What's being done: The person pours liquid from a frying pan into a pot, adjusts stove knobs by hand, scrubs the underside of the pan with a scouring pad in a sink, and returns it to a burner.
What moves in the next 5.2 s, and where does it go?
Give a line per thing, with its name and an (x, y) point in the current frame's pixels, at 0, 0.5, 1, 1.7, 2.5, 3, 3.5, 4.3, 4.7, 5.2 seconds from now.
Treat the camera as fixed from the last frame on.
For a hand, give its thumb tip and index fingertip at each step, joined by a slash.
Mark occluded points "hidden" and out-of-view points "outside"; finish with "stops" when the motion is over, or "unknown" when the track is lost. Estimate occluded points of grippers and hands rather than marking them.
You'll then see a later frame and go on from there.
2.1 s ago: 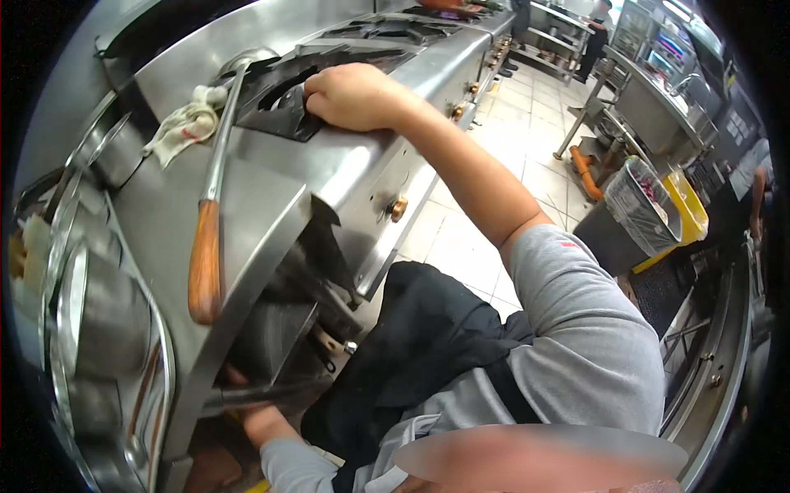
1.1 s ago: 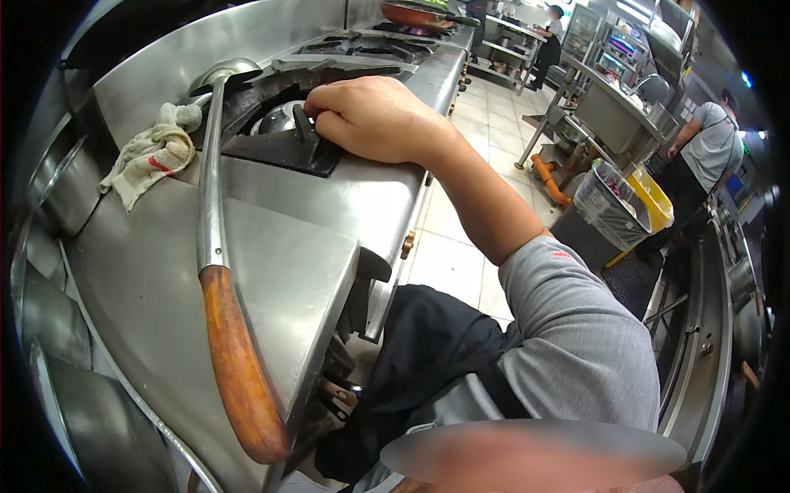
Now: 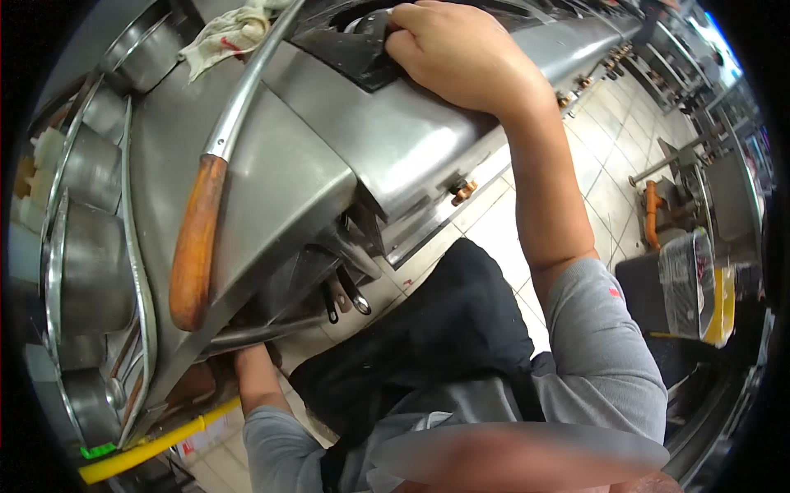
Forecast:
steel wool scouring pad: hidden hidden hidden hidden hidden hidden hidden (196, 109) (179, 23) outside
white plastic tub: hidden hidden outside hidden outside (213, 79) (162, 50) stops
clear plastic bag: hidden hidden hidden hidden outside (221, 95) (166, 76) (166, 101) (155, 97) hidden
left hand: (257, 303)/(250, 301) (290, 367)/(282, 365) outside unknown
right hand: (393, 39)/(404, 35) (416, 54)/(417, 48) (488, 184)/(470, 130) unknown

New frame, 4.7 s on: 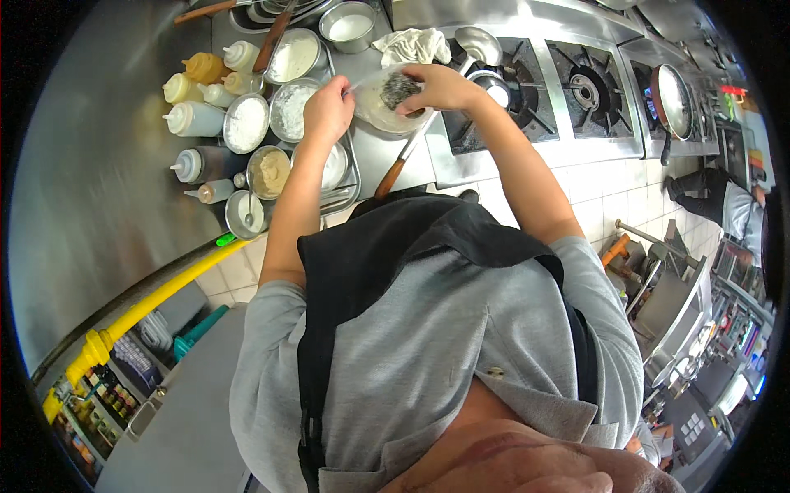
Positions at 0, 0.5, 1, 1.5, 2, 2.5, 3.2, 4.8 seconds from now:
orange frying pan with black handle: (671, 101) (671, 101) (671, 101) (671, 101) (671, 101) (687, 128) (679, 118) (673, 98)
steel wool scouring pad: (401, 92) (472, 58) (565, 155) (535, 344) (523, 348) (568, 339) (597, 313) hidden
left hand: (352, 92)/(347, 88) (387, 103)/(395, 93) (470, 116)/(473, 103) (594, 195)/(595, 188) (653, 142)/(635, 130) (669, 148)/(661, 151) (651, 133)/(645, 135) (638, 98)/(625, 110)
right hand: (401, 112)/(400, 82) (496, 48)/(468, 53) (584, 148)/(563, 139) (547, 341)/(536, 338) (536, 350)/(526, 343) (576, 340)/(568, 332) (607, 312)/(598, 309) (607, 315)/(600, 312)

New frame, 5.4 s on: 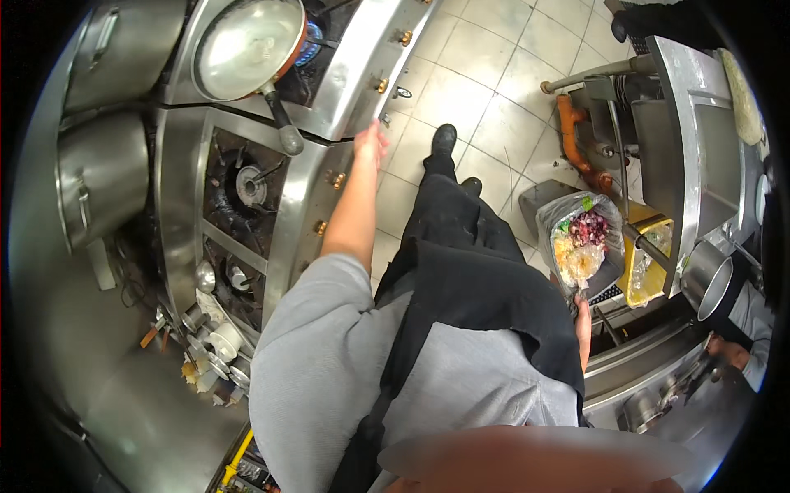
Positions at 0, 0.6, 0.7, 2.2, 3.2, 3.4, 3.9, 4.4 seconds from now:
orange frying pan with black handle: (249, 47) (249, 47) (249, 47) (250, 51) outside hidden hidden (725, 110)
steel wool scouring pad: hidden hidden hidden (567, 288) (710, 311) (710, 311) (710, 311) (716, 302)
brass stove knob: (381, 86) (380, 88) (380, 87) (398, 82) hidden hidden hidden hidden
left hand: (377, 119)/(375, 129) (385, 79)/(384, 86) (385, 80)/(384, 88) (324, 30)/(343, 34) (543, 13)/(536, 20) (587, 8)/(578, 11) (627, 11)/(619, 4) (672, 26)/(673, 19)
right hand: (579, 296)/(574, 293) (570, 327)/(566, 323) (570, 327)/(567, 323) (572, 276)/(573, 276) (713, 302)/(706, 310) (706, 287)/(702, 294) (711, 307)/(710, 318) (723, 314)/(720, 301)

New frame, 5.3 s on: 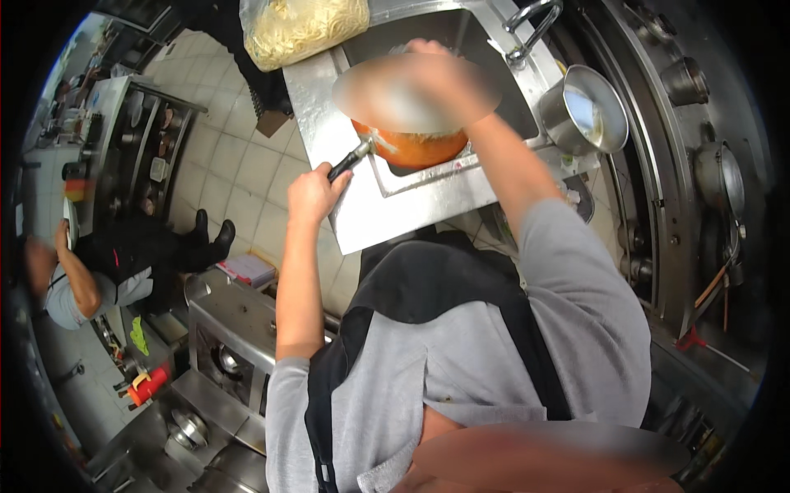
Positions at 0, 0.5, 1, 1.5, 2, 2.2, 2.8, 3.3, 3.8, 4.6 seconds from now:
steel wool scouring pad: (481, 68) (408, 47) (410, 50) (409, 80) (408, 113) (464, 90) (490, 90) (438, 120) (427, 79) (387, 53)
right hand: (395, 69)/(405, 51) (393, 65)/(398, 45) (395, 66)/(402, 46) (413, 94)/(418, 74) (420, 108)/(428, 88) (450, 94)/(463, 81) (478, 92)/(495, 81) (442, 124)/(452, 104) (434, 83)/(444, 68) (401, 54)/(408, 41)

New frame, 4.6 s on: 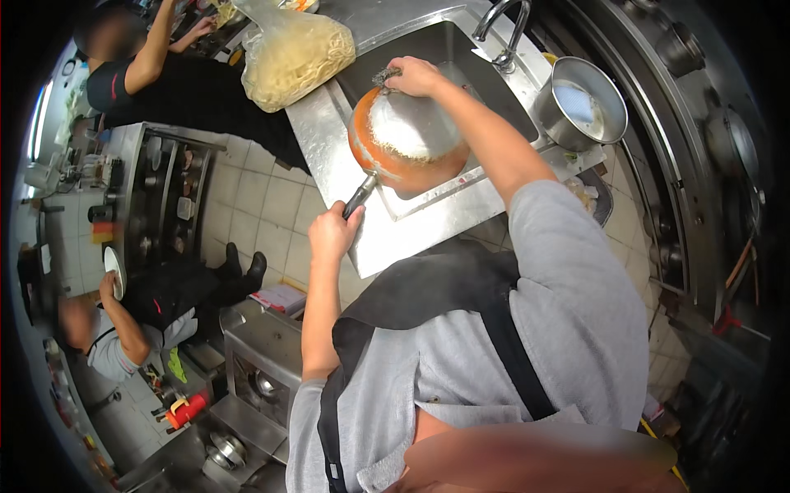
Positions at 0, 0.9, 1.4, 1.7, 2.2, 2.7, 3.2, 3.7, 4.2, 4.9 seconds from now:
steel wool scouring pad: (386, 78) (447, 74) (434, 138) (413, 164) (364, 142) (346, 104) (421, 159) (460, 95) (449, 83) (388, 116)
right hand: (399, 77)/(404, 63) (442, 86)/(453, 75) (441, 144)/(448, 125) (424, 163)/(418, 144) (382, 141)/(373, 128) (352, 114)/(349, 101) (432, 155)/(440, 135) (455, 101)/(467, 91) (437, 90)/(443, 80) (400, 114)/(401, 97)

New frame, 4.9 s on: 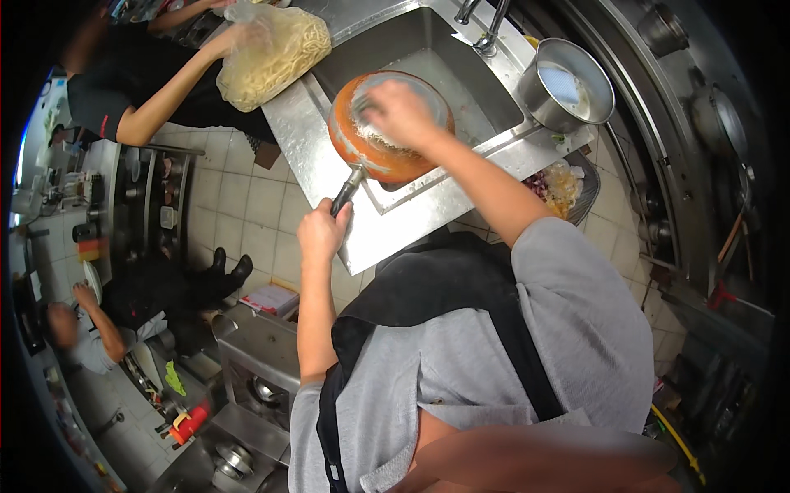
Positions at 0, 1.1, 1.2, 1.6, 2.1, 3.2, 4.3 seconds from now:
orange frying pan with black handle: (390, 126) (400, 127) (398, 127) (403, 125) (409, 122) (409, 118) (401, 103)
steel wool scouring pad: (365, 108) (402, 97) (410, 107) (432, 103) (459, 99) (457, 111) (490, 126)
left hand: (348, 207)/(331, 214) (348, 188)/(328, 191) (347, 187)/(326, 190) (350, 187)/(330, 191) (354, 189)/(334, 194) (344, 183)/(327, 188) (369, 187)/(351, 194)
right hand: (378, 105)/(377, 88) (406, 104)/(422, 83) (407, 110)/(421, 89) (401, 108)/(409, 89) (456, 106)/(468, 87) (452, 120)/(467, 98) (483, 133)/(497, 107)

